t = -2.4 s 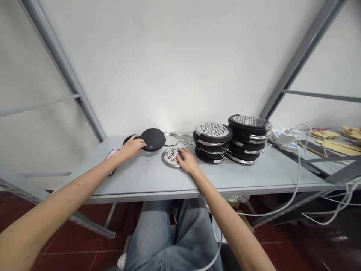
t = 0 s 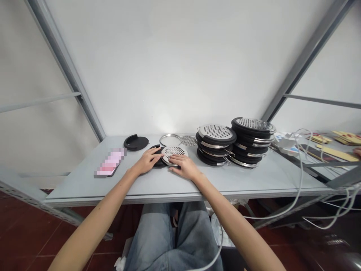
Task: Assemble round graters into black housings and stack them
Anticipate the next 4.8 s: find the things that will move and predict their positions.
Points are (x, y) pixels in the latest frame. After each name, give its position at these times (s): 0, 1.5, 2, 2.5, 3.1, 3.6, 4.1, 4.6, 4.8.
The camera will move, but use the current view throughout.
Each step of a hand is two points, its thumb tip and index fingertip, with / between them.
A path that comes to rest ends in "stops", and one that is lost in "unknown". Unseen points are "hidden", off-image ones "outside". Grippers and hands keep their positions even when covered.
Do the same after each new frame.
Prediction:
left hand: (160, 157)/(164, 154) (163, 168)/(161, 153) (162, 168)/(161, 150) (163, 168)/(161, 154) (162, 167)/(162, 153) (163, 167)/(163, 154) (163, 168)/(163, 154) (163, 167)/(159, 148) (162, 167)/(158, 147)
right hand: (170, 168)/(167, 161) (176, 158)/(178, 150) (173, 162)/(177, 149) (172, 165)/(176, 149) (173, 166)/(176, 150) (174, 164)/(177, 150) (173, 165)/(175, 151) (173, 164)/(177, 148) (174, 164)/(180, 147)

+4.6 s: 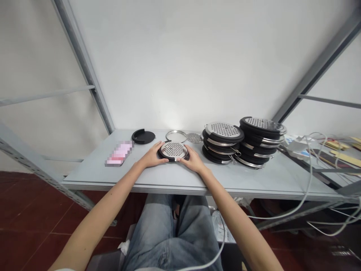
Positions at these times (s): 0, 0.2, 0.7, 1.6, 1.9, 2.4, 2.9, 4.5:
left hand: (168, 161)/(165, 143) (167, 161)/(164, 142) (168, 161)/(167, 146) (168, 163)/(170, 150) (168, 158)/(169, 148) (166, 154)/(167, 147) (166, 156)/(167, 145) unknown

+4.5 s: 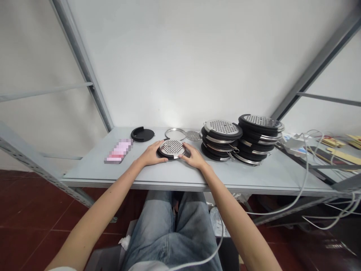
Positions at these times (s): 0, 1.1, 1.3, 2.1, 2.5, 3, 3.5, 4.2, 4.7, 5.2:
black round plastic housing: (172, 151) (172, 150) (172, 149) (169, 145) (169, 149) (170, 149) (171, 149) (169, 149) (167, 147) (191, 112)
round steel grater with rim: (172, 148) (173, 147) (173, 146) (172, 143) (172, 147) (173, 147) (172, 146) (170, 145) (168, 144) (195, 108)
right hand: (179, 156)/(181, 142) (178, 157)/(180, 143) (178, 158)/(181, 143) (185, 149)/(185, 150) (188, 149)/(186, 148) (185, 149)/(185, 144) (181, 153)/(182, 145) (174, 155)/(170, 144) (176, 151)/(169, 144) (200, 121)/(197, 107)

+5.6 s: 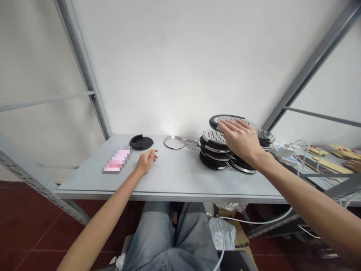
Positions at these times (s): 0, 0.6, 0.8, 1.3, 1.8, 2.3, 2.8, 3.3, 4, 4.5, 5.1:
black round plastic housing: (228, 124) (219, 133) stops
round steel grater with rim: (234, 122) (221, 130) stops
right hand: (226, 131)/(215, 124) (214, 139)/(210, 132) (214, 139)/(209, 133) (217, 140)/(216, 132) (217, 139)/(216, 133) (219, 140)/(217, 135) (218, 143)/(218, 134) (215, 143)/(216, 136) (219, 141)/(218, 135) stops

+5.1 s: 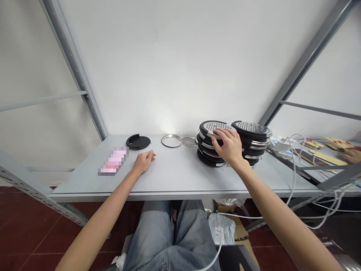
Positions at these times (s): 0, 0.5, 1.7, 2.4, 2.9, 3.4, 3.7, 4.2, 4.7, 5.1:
thin steel ring: (171, 141) (171, 141) (172, 140) (172, 141) (169, 148) (168, 149) (169, 148) (168, 147) stops
left hand: (153, 151)/(155, 157) (153, 151)/(156, 156) (156, 155)/(157, 158) (168, 151)/(169, 150) (166, 152)/(168, 152) (166, 156)/(168, 156) (167, 155)/(169, 156) (164, 151)/(166, 152) (146, 146)/(150, 142) (144, 149)/(148, 145)
right hand: (213, 137)/(212, 132) (214, 137)/(213, 130) (172, 153)/(176, 145) (173, 154)/(175, 146) (176, 152)/(175, 153) (178, 151)/(177, 150) (178, 151)/(178, 148) (175, 152)/(175, 150) (176, 153)/(176, 152) (175, 153)/(173, 154)

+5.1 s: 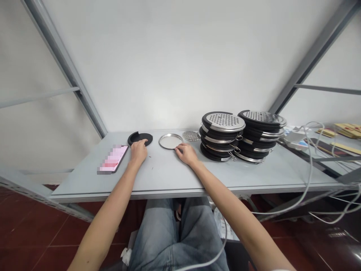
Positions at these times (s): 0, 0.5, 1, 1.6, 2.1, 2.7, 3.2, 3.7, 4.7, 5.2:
black round plastic housing: (140, 139) (144, 142) (149, 141) (163, 149) (164, 152) (163, 151) (163, 152) (153, 150) (142, 140) (142, 140)
left hand: (144, 146)/(148, 141) (151, 146)/(149, 145) (155, 144)/(155, 142) (169, 156)/(169, 153) (170, 163)/(170, 160) (169, 160)/(169, 152) (166, 162)/(167, 154) (160, 156)/(159, 151) (163, 140)/(164, 137) (170, 151)/(171, 146)
right hand: (176, 149)/(174, 150) (175, 150)/(173, 148) (173, 151)/(173, 144) (181, 148)/(180, 145) (182, 148)/(179, 146) (177, 146)/(176, 145) stops

